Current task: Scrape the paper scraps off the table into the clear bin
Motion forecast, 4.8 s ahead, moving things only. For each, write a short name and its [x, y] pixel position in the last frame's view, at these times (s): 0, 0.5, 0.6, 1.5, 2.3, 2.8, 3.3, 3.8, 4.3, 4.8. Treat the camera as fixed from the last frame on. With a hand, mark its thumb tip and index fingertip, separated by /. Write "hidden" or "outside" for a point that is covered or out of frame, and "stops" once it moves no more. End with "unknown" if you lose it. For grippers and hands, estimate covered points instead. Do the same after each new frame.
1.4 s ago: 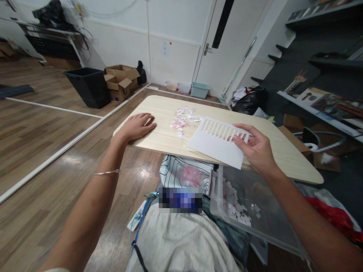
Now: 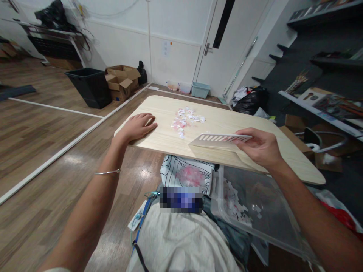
white slotted plastic scraper: [219, 141] [246, 145] [251, 148] [225, 148] [291, 170] [270, 148] [262, 146] [256, 140] [252, 137] [243, 135]
right hand: [227, 140]/[233, 137] [258, 149]/[256, 145] [264, 153]/[257, 148] [237, 148]/[226, 146] [292, 171]/[282, 172] [281, 149]/[277, 148] [275, 145]/[272, 148] [264, 139]/[261, 138] [253, 129]/[256, 132] [242, 128]/[246, 131]

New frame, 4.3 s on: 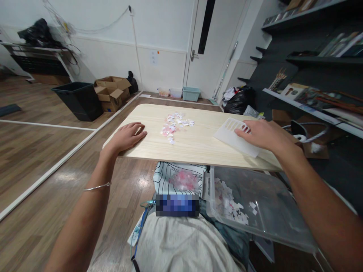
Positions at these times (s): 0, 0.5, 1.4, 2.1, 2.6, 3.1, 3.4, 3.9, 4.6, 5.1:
white slotted plastic scraper: [237, 136] [229, 134] [204, 139] [197, 142] [198, 154] [199, 143] [227, 149] [228, 141] [231, 157] [231, 157]
right hand: [236, 128]/[241, 131] [227, 128]/[232, 130] [194, 133]/[212, 135] [189, 134]/[204, 135] [187, 145]/[202, 145] [187, 134]/[204, 136] [209, 139]/[230, 141] [219, 125]/[228, 136] [215, 142]/[225, 149] [217, 143]/[229, 148]

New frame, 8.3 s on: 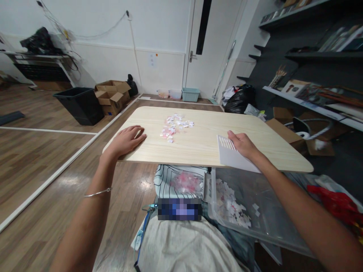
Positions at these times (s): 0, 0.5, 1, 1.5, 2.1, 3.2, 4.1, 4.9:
white slotted plastic scraper: [235, 154] [234, 157] [217, 138] [199, 124] [216, 132] [196, 159] [224, 134] [211, 128]
right hand: [226, 132]/[236, 146] [223, 134]/[236, 146] [210, 119]/[223, 132] [190, 110]/[201, 118] [209, 115]/[218, 124] [188, 139]/[204, 151] [216, 111]/[223, 131] [212, 129]/[211, 125]

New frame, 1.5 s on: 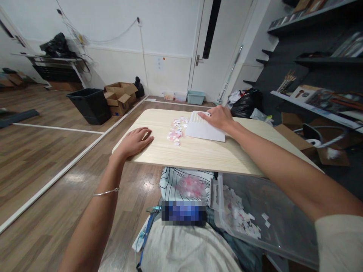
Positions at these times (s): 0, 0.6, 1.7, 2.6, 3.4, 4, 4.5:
white slotted plastic scraper: [205, 127] [222, 135] [202, 162] [233, 138] [219, 132] [212, 136] [205, 132]
right hand: [197, 113]/[208, 121] [216, 118]/[225, 127] [195, 141]/[211, 154] [225, 115]/[231, 135] [219, 133]/[218, 128] [217, 129]/[219, 123] [210, 126]/[210, 121]

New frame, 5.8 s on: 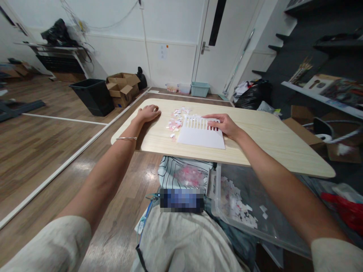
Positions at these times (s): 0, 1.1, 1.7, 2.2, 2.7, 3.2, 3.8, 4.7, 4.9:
white slotted plastic scraper: [201, 131] [203, 136] [203, 142] [197, 129] [207, 134] [214, 134] [243, 137] [242, 143] [246, 145]
white paper scrap: [173, 135] [173, 135] [173, 135] [172, 136] [181, 146] [189, 150] [219, 153] hidden hidden
right hand: [203, 124]/[201, 120] [203, 126]/[199, 122] [202, 132]/[197, 127] [201, 122]/[199, 117] [210, 124]/[205, 121] [213, 124]/[209, 120] [237, 128]/[235, 124] [238, 131]/[234, 128] [239, 130]/[235, 127]

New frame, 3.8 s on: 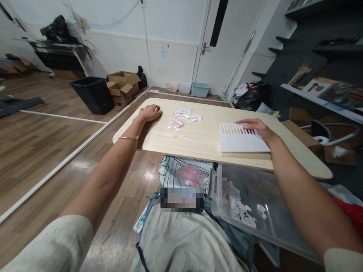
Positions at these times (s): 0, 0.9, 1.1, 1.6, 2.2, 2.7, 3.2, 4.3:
white slotted plastic scraper: [243, 138] [242, 144] [246, 146] [246, 149] [236, 133] [237, 136] [236, 134] [226, 131]
right hand: [237, 129]/[235, 125] [238, 132]/[234, 129] [239, 131]/[235, 128] [239, 134]/[236, 131] [233, 126]/[235, 121] [233, 127]/[236, 123] [233, 126]/[234, 123] [228, 124]/[229, 119]

